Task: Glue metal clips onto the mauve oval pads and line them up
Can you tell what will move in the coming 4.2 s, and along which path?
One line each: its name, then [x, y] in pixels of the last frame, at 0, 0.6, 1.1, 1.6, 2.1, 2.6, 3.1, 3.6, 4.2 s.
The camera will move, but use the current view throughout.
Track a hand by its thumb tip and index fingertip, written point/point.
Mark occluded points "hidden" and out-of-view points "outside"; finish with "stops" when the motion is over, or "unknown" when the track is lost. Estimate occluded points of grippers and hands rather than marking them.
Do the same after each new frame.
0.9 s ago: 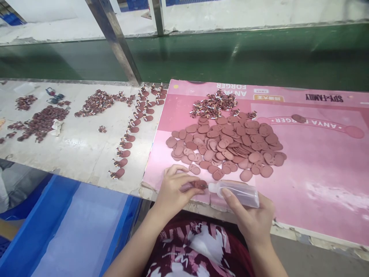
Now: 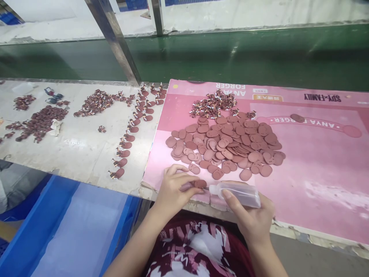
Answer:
clear glue bottle with needle tip: [235, 192] [283, 196] [308, 175] stops
small metal clip: hidden hidden hidden hidden hidden [201, 122] [210, 160] [207, 183] [201, 182]
left hand: [202, 188]/[203, 181] [201, 189]/[201, 181] [199, 188]/[199, 181] [198, 189]/[198, 181] [199, 190]/[198, 182] [199, 191]/[199, 182] [199, 189]/[199, 181] [199, 187]/[201, 181] [193, 184]/[201, 182]
right hand: [223, 189]/[220, 189] [270, 192]/[273, 188] [292, 180]/outside [214, 106]/[218, 114] [206, 113]/[209, 115] [203, 122]/[205, 122] [210, 163]/[207, 157] [204, 188]/[202, 182] [199, 187]/[197, 184]

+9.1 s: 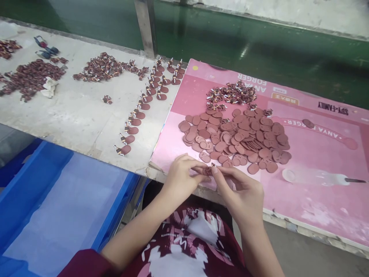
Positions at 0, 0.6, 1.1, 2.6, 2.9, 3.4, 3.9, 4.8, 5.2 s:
mauve oval pad: [208, 171] [203, 172] [203, 171] [202, 173] [203, 173] [207, 173] [209, 172] [214, 177] [218, 177]
small metal clip: [213, 166] [208, 167] [208, 167] [207, 168] [207, 168] [212, 170] [214, 168] [220, 174] [224, 174]
left hand: [201, 176]/[210, 169] [199, 174]/[207, 173] [201, 174]/[206, 175] [198, 177]/[208, 175] [200, 177]/[209, 173] [207, 179]/[213, 173] [204, 177]/[213, 170] [208, 178]/[220, 177] [212, 180]/[224, 175]
right hand: [213, 170]/[211, 171] [212, 172]/[208, 173] [211, 171]/[208, 173] [210, 172]/[206, 175] [211, 172]/[207, 175] [214, 171]/[210, 176] [216, 173]/[214, 176] [222, 183]/[220, 182] [225, 181]/[224, 181]

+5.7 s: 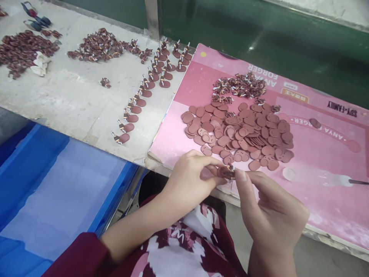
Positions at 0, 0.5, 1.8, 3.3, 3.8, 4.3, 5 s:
clear glue bottle with needle tip: [315, 177] [315, 177] [315, 177] [315, 177] [347, 180] outside [248, 169]
mauve oval pad: [223, 172] [224, 175] [163, 93] [160, 94] stops
small metal clip: [231, 172] [229, 175] [158, 89] [155, 91] stops
mauve oval pad: hidden hidden hidden hidden hidden [214, 152] [204, 159]
left hand: [222, 179]/[230, 170] [230, 186]/[229, 171] [179, 145]/[183, 144] [213, 99]/[212, 99] [213, 97]/[221, 92] [213, 150]/[218, 148] [206, 165]/[208, 155]
right hand: [235, 176]/[230, 177] [232, 168]/[229, 171] [160, 89]/[160, 90] unknown

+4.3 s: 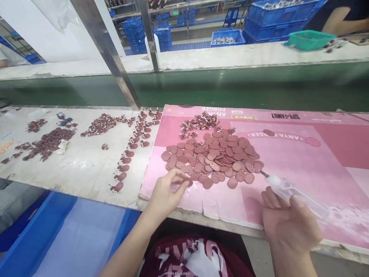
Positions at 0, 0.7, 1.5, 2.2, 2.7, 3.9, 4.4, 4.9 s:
clear glue bottle with needle tip: [299, 199] [215, 192] [214, 192] [214, 193] [216, 194] [280, 181] stops
mauve oval pad: [189, 182] [188, 189] stops
left hand: [187, 181]/[190, 179] [191, 195]/[189, 186] [191, 196]/[190, 186] [191, 196]/[189, 186] [191, 196]/[188, 187] [188, 194]/[187, 186] stops
right hand: [286, 191]/[283, 199] [207, 189]/[209, 192] [206, 188]/[209, 192] [205, 190]/[207, 192] [208, 191]/[210, 194] [262, 179]/[284, 172] [216, 143]/[210, 142] [195, 136]/[192, 136]

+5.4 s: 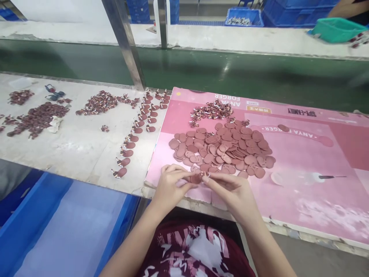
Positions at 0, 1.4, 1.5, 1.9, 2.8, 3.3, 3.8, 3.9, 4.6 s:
small metal clip: [204, 175] [197, 177] [197, 177] [197, 176] [196, 175] [195, 176] [195, 175] [195, 175] [198, 179]
right hand: [203, 178]/[202, 176] [195, 183]/[194, 182] [195, 183]/[194, 183] [195, 181]/[192, 182] [191, 180]/[192, 181] [189, 181]/[190, 182] [190, 181]/[191, 181] [190, 180]/[191, 181] [201, 168]/[201, 170]

